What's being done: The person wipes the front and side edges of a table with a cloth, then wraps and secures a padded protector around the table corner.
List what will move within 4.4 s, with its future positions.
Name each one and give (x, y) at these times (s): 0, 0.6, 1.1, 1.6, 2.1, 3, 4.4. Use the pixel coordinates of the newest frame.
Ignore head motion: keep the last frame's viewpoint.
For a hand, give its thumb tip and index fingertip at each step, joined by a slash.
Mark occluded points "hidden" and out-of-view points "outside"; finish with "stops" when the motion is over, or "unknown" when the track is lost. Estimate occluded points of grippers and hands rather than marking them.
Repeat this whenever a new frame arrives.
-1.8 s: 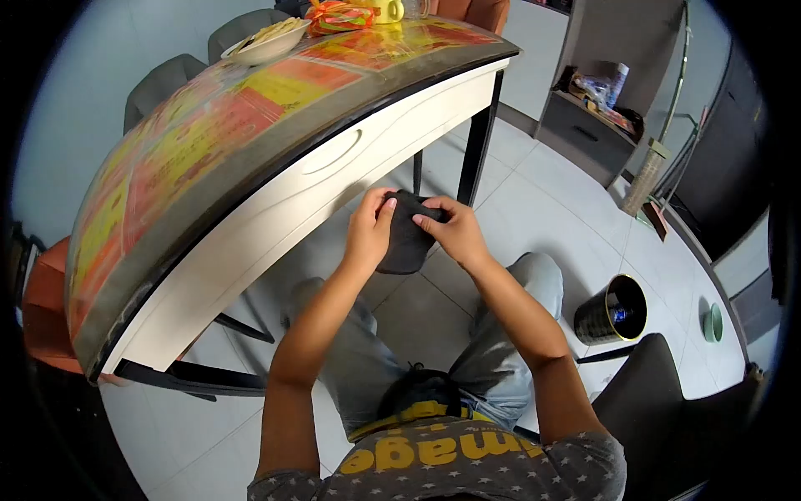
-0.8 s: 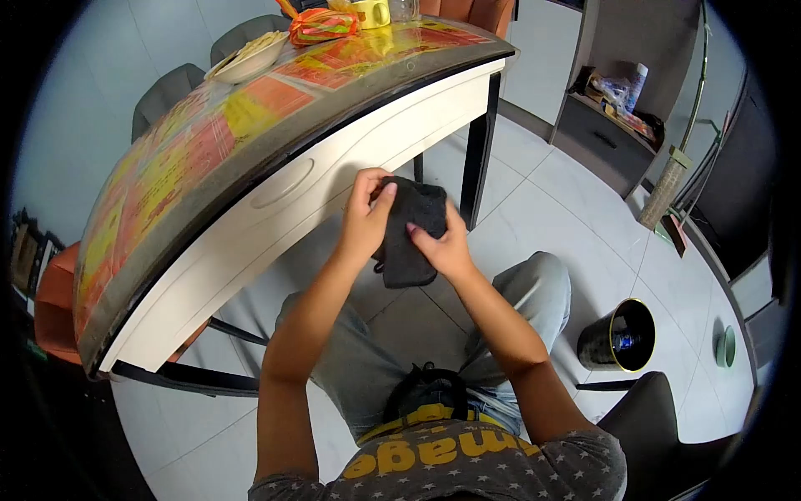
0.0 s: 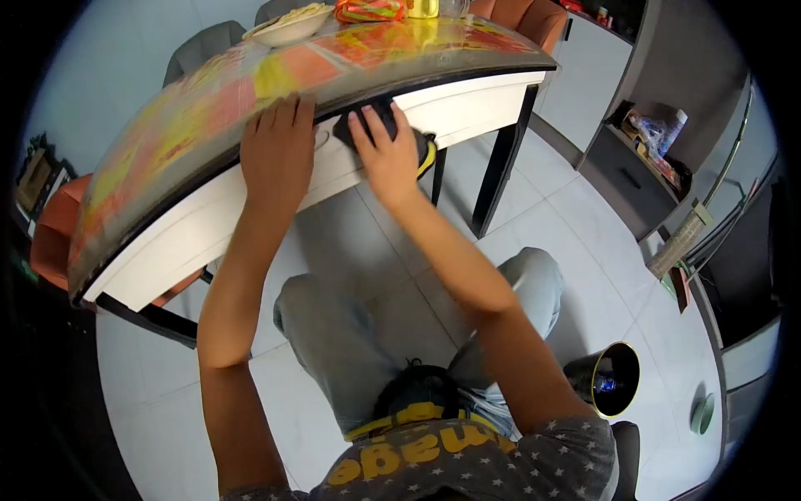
dark gray and yellow cloth: (379, 135) (368, 138) (357, 156) (437, 116) (425, 119) (441, 113) (454, 109)
left hand: (308, 134)/(306, 98) (302, 125)/(304, 102) (305, 124)/(303, 103) (305, 126)/(303, 99) (397, 97)/(394, 66) (382, 60)/(404, 46) (384, 63)/(411, 53)
right hand: (364, 142)/(354, 118) (362, 142)/(352, 117) (332, 157)/(327, 129) (427, 124)/(427, 90) (402, 130)/(414, 97) (438, 118)/(432, 96) (453, 111)/(464, 85)

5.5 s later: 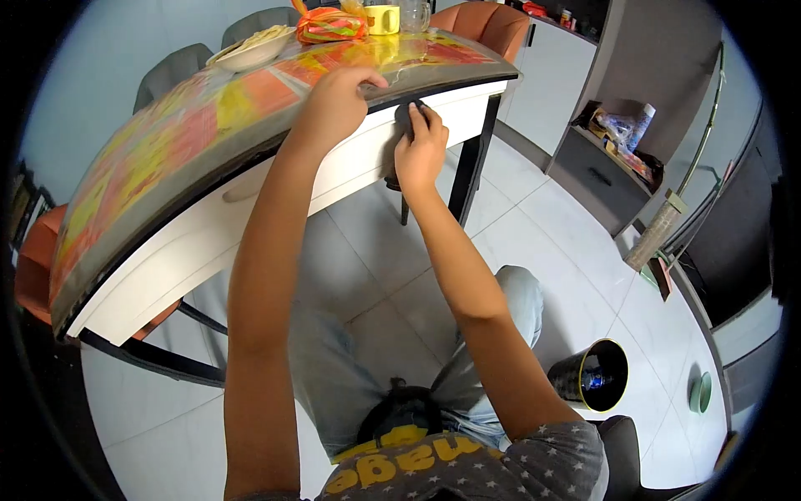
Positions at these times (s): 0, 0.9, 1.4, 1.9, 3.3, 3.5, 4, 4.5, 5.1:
dark gray and yellow cloth: (405, 133) (440, 138) (450, 122) (440, 120) (448, 126) (448, 125) (454, 123) (460, 118) (451, 137)
left hand: (349, 94)/(377, 84) (411, 89)/(414, 79) (413, 93)/(415, 88) (415, 94)/(417, 83) stops
right hand: (409, 136)/(413, 107) (409, 137)/(404, 116) (448, 125)/(455, 97) (443, 133)/(447, 104) (448, 129)/(458, 102) (449, 129)/(459, 102) (453, 127)/(463, 101) (462, 120)/(473, 97) (461, 117)/(465, 101)

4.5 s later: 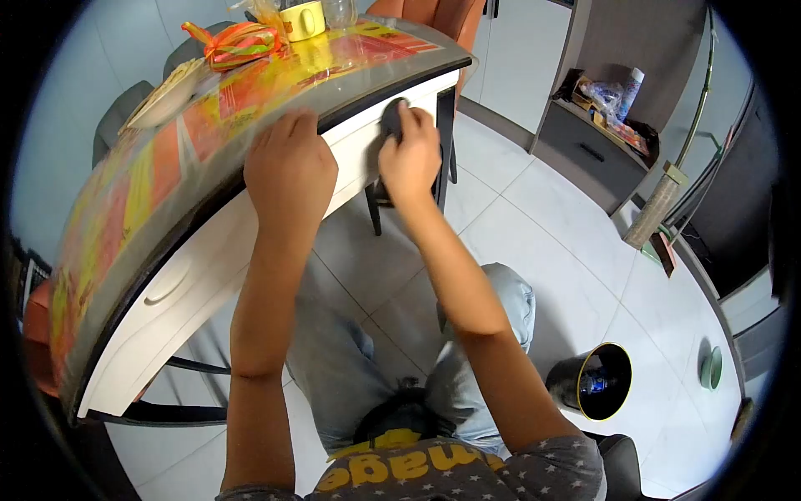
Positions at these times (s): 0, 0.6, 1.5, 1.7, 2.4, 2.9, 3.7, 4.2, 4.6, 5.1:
dark gray and yellow cloth: (393, 138) (384, 165) (377, 169) (380, 163) (375, 168) (403, 123) (420, 115) (444, 109) (388, 153) (439, 117)
left hand: (309, 136)/(311, 117) (312, 135)/(311, 117) (312, 134)/(314, 108) (310, 135)/(313, 111) (311, 137)/(312, 115) (381, 104)/(387, 79) (376, 102)/(381, 77) stops
right hand: (396, 140)/(406, 106) (393, 137)/(397, 113) (387, 144)/(390, 120) (394, 139)/(396, 115) (389, 144)/(391, 122) (376, 142)/(393, 111) (419, 109)/(430, 88) (456, 80)/(464, 74) (382, 133)/(395, 113) (451, 90)/(459, 84)

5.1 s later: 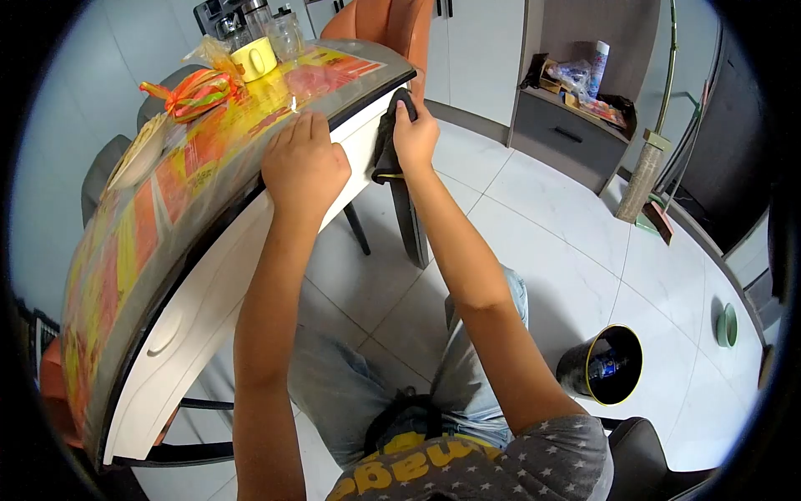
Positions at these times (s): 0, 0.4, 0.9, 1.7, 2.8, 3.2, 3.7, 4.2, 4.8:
dark gray and yellow cloth: (393, 135) (353, 204) (382, 143) (353, 182) (336, 203) (363, 225) (365, 261) (368, 287) (374, 257)
left hand: (322, 142)/(317, 115) (321, 143)/(317, 115) (327, 234)/(333, 237) (297, 264)/(302, 251) (334, 275)/(334, 254) (343, 256)/(323, 233) (356, 259)/(349, 238) (344, 267)/(346, 254) (336, 261)/(344, 252)
right hand: (399, 106)/(408, 98) (342, 172)/(349, 151) (378, 135)/(388, 120) (347, 173)/(354, 157) (329, 192)/(334, 174) (363, 195)/(378, 183) (372, 233)/(367, 231) (363, 267)/(367, 249) (388, 252)/(397, 226)

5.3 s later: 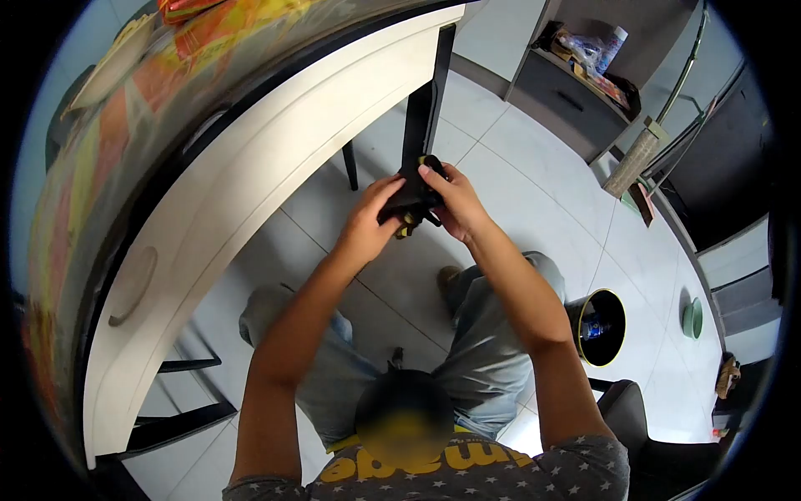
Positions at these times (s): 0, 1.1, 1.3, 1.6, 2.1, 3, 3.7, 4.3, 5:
dark gray and yellow cloth: (412, 197) (395, 200) (398, 195) (387, 198) (393, 190) (392, 209) (389, 207) (376, 219) (399, 204)
left hand: (401, 218)/(400, 180) (355, 180)/(362, 178) (361, 184)/(363, 178) (379, 195)/(380, 186) (343, 173)/(343, 170) (352, 193)/(360, 183) (346, 189)/(349, 174) (333, 199)/(341, 186) (348, 197)/(352, 184)
right hand: (423, 169)/(423, 165) (429, 186)/(423, 154) (446, 180)/(434, 166) (396, 208)/(402, 193) (442, 183)/(443, 173) (440, 198)/(437, 184) (440, 190)/(439, 181) (429, 229)/(426, 220) (445, 200)/(453, 195)

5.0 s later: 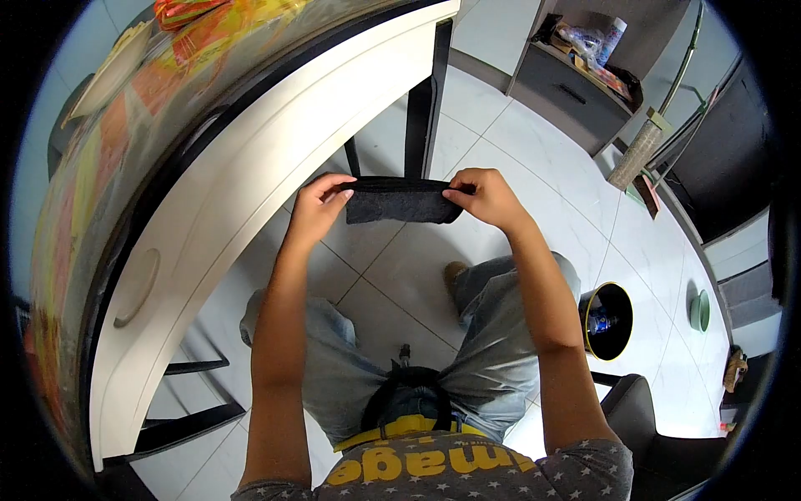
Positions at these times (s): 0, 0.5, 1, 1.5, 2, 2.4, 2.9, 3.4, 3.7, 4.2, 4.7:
dark gray and yellow cloth: (400, 200) (398, 206) (393, 218) (406, 211) (386, 194) (387, 176) (439, 87) (389, 106) (404, 90) (412, 98) (412, 101)
left hand: (349, 195)/(353, 181) (354, 194)/(356, 168) (359, 194)/(359, 180) (402, 216)/(397, 201) (359, 185)/(366, 172) (355, 175)/(374, 159) (329, 164)/(331, 144) (322, 199)/(331, 146) (323, 199)/(330, 145) (324, 196)/(331, 144) (321, 192)/(328, 145)
right hand: (447, 195)/(454, 190) (449, 206)/(442, 192) (431, 218)/(426, 205) (412, 189)/(422, 183) (426, 177)/(432, 149) (385, 205)/(397, 145) (443, 92)/(468, 63) (401, 127)/(397, 86) (408, 109)/(411, 70) (418, 109)/(426, 74) (420, 114)/(426, 80)

